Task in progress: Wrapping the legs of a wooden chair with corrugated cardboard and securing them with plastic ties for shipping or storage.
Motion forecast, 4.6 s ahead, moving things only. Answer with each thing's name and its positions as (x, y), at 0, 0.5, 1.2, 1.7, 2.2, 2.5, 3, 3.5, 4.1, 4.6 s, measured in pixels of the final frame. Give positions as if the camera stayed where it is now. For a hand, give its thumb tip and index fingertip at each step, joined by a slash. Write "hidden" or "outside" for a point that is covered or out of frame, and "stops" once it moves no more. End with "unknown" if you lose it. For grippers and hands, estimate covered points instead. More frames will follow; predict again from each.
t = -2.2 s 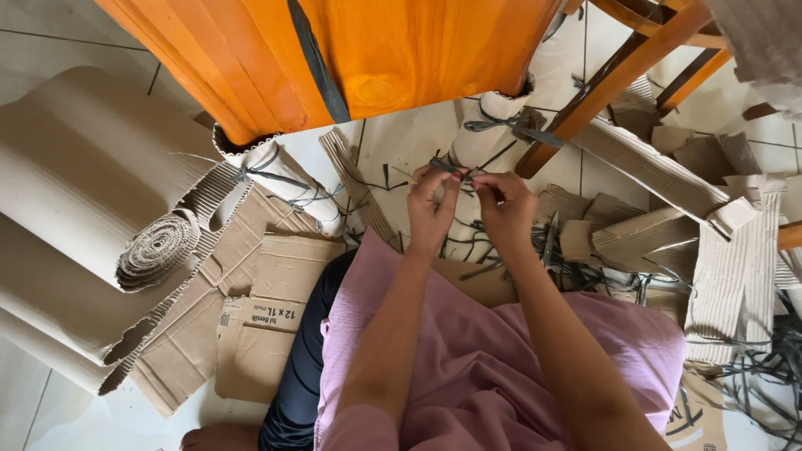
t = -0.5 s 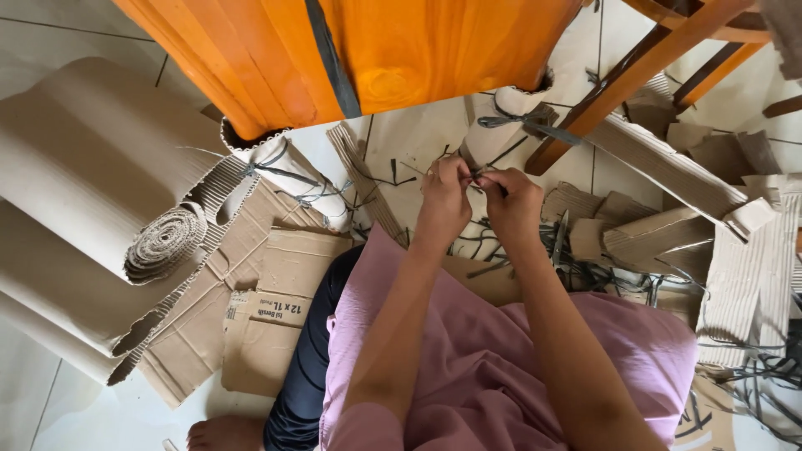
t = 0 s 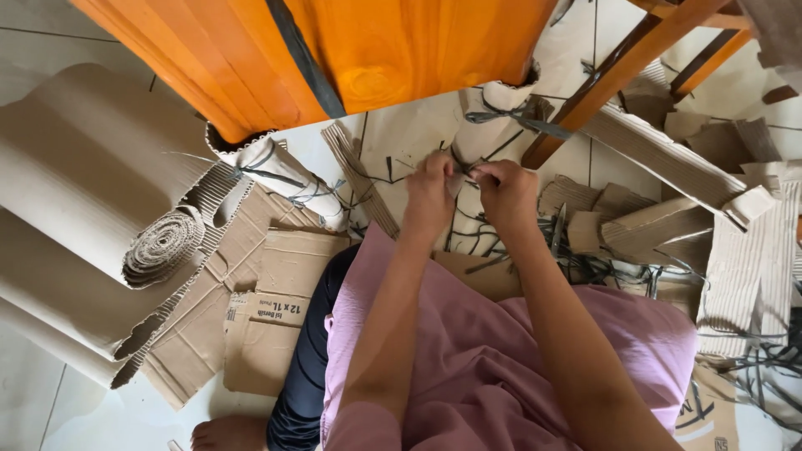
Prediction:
thin dark plastic tie: hidden hidden (511, 246) (518, 245) (498, 229) (477, 219) (485, 219) (503, 212) (503, 209) (509, 208)
left hand: (437, 182)/(448, 176) (448, 216)/(455, 199) (502, 289)/(502, 278) (507, 246)/(505, 235) (477, 208)/(488, 210) (482, 209)/(486, 220) (428, 183)/(415, 171) (424, 185)/(430, 182) (425, 166)/(431, 166) (426, 199)/(438, 202)
right hand: (479, 167)/(481, 170) (530, 221)/(535, 208) (524, 244)/(522, 238) (518, 246)/(518, 243) (528, 253)/(530, 237) (488, 232)/(489, 220) (516, 237)/(513, 235) (535, 234)/(529, 234) (532, 231)/(527, 232) (538, 228)/(532, 229)

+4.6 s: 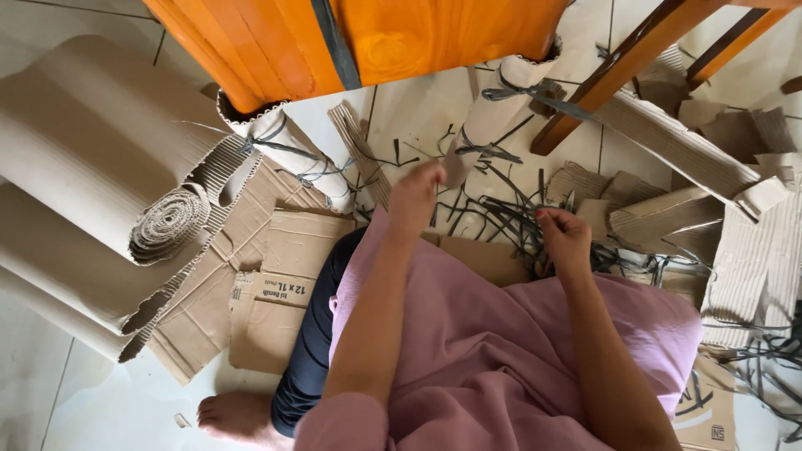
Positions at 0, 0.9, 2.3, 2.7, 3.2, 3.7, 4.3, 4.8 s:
thin dark plastic tie: (514, 192) (506, 161) (518, 169) (503, 150) (453, 159) (449, 196) (452, 199) (459, 191)
left hand: (431, 180)/(442, 184) (437, 181)/(431, 162) (435, 207)/(427, 191) (432, 170)/(421, 152) (429, 167)/(433, 153) (434, 207)/(436, 213) (448, 191)/(458, 195) (446, 189)/(455, 188)
right hand: (542, 212)/(536, 214) (528, 173)/(522, 176) (533, 194)/(526, 194) (511, 159)/(506, 159) (476, 160)/(482, 164) (469, 188)/(463, 190) (456, 211)/(450, 209) (462, 194)/(458, 181)

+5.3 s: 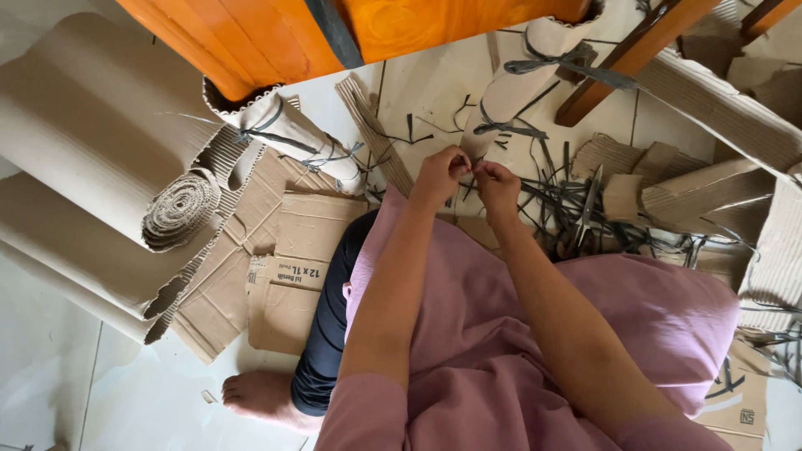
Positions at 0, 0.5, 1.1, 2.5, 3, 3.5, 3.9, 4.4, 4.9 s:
left hand: (465, 167)/(467, 162) (464, 173)/(469, 165) (445, 157)/(445, 155) (476, 160)/(471, 157) (484, 163)/(476, 160) stops
right hand: (476, 169)/(475, 168) (474, 165)/(476, 168) (486, 179)/(476, 184) (488, 183)/(486, 180) (473, 181)/(474, 181) (481, 171)/(485, 164) (476, 172)/(479, 164) (482, 171)/(481, 167) (484, 167)/(487, 165)

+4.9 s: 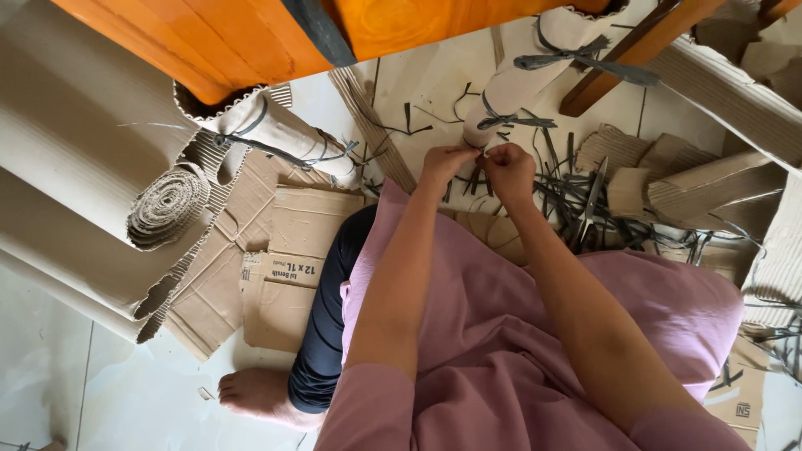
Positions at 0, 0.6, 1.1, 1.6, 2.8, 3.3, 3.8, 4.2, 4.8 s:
left hand: (484, 151)/(472, 152) (481, 151)/(469, 154) (477, 157)/(470, 156) (477, 158)/(471, 162) (457, 145)/(460, 143) (454, 142)/(456, 142) (510, 206)/(502, 195) (510, 242)/(505, 228) (519, 239)/(517, 227)
right hand: (483, 159)/(486, 157) (475, 155)/(483, 158) (482, 154)/(482, 155) (486, 156)/(495, 152) (497, 161)/(491, 161) (508, 159)/(501, 163) (527, 223)/(522, 219) (580, 225)/(578, 216) (559, 202)/(561, 191)

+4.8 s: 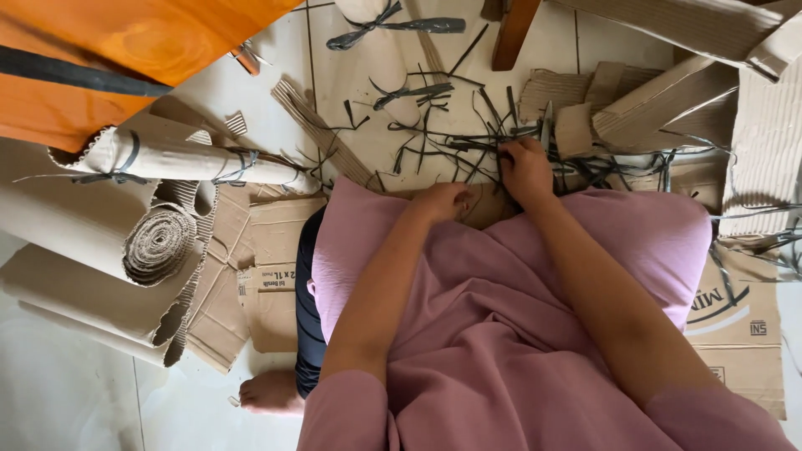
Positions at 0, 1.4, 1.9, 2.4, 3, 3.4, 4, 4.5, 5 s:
orange wooden chair with cardboard-wrapped legs: (138, 53) (138, 53) (138, 53) (138, 53) (138, 53) outside outside outside outside
short dark plastic tie: (499, 145) (468, 174) (449, 178) (409, 158) hidden hidden hidden hidden hidden
left hand: (466, 205)/(467, 194) (431, 165)/(447, 161) (448, 165)/(456, 182) (409, 160)/(425, 150) (326, 172)/(309, 164) (287, 167)/(252, 183) (256, 160)/(227, 171) (222, 150)/(195, 164) (256, 155)/(192, 175)
right hand: (504, 160)/(503, 148) (527, 177)/(520, 179) (465, 192)/(465, 170) (513, 175)/(511, 177) (410, 118)/(415, 76) (396, 96)/(403, 75) (385, 93)/(397, 76) (351, 108)/(365, 87) (397, 151)/(410, 119)

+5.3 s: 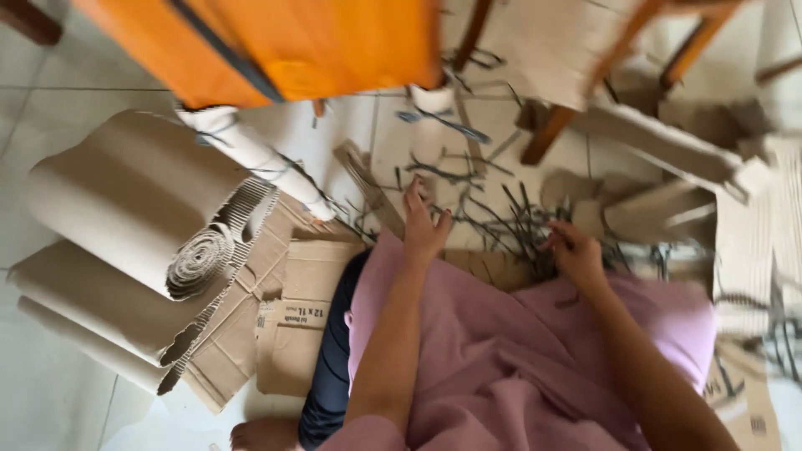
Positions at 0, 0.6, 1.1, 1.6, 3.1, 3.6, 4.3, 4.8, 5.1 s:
pile of dark plastic ties: (524, 228) (535, 224) (562, 210) stops
long dark plastic tie: hidden hidden hidden (498, 199) (482, 194) (478, 202) (485, 229) (519, 261) (567, 282)
left hand: (445, 211)/(417, 179) (497, 288)/(493, 267) (498, 267)/(498, 246) (484, 250)/(475, 220) (468, 196)/(450, 182) (491, 218)/(489, 200) (482, 215)/(483, 206) (507, 221)/(516, 209) (546, 287)/(547, 292)
right hand: (552, 237)/(546, 225) (500, 262)/(496, 238) (542, 240)/(560, 216) (509, 246)/(517, 225) (508, 210)/(505, 201) (491, 231)/(483, 218) (507, 257)/(493, 241) (544, 289)/(538, 287) (626, 279)/(618, 272)

